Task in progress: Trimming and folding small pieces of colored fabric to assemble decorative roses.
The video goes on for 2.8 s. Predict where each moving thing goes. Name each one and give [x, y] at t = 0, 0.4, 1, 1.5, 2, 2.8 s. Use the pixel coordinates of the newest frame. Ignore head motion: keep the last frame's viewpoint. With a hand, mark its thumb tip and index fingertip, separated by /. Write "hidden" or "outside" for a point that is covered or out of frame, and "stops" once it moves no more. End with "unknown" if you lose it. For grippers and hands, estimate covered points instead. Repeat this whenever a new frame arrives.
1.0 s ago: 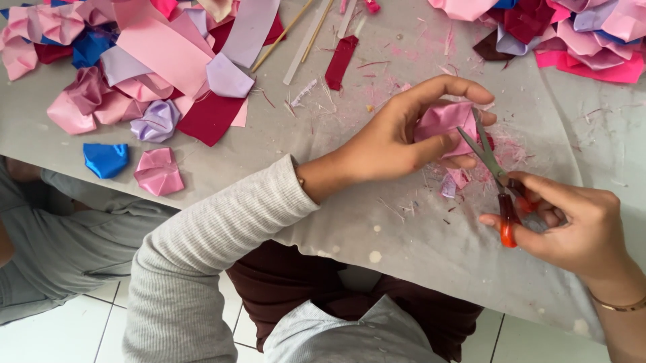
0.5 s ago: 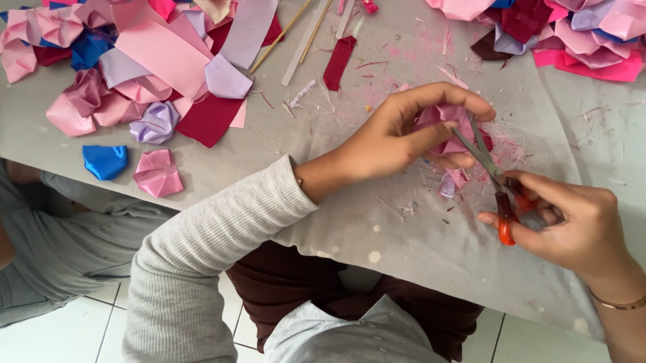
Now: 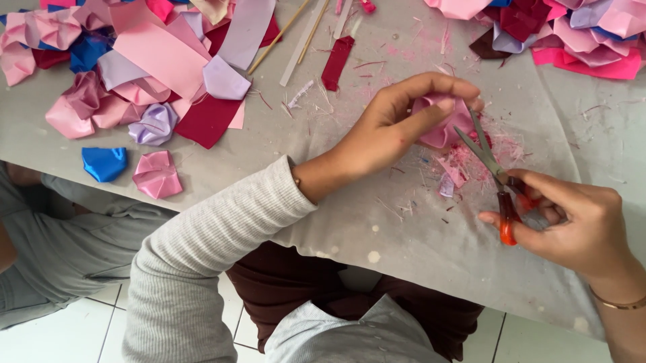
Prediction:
folded pink satin petal: [442, 121] [448, 116] [436, 133] [426, 126] [427, 128] [429, 123]
left hand: [453, 105]/[478, 95] [444, 97]/[475, 89] [461, 125]/[467, 122] [450, 100]/[460, 111] [454, 106]/[459, 117] [461, 132]/[468, 112]
right hand: [484, 220]/[512, 178] [490, 216]/[524, 170] [488, 216]/[519, 175] [484, 218]/[508, 178] [488, 209]/[512, 182] [490, 212]/[512, 194]

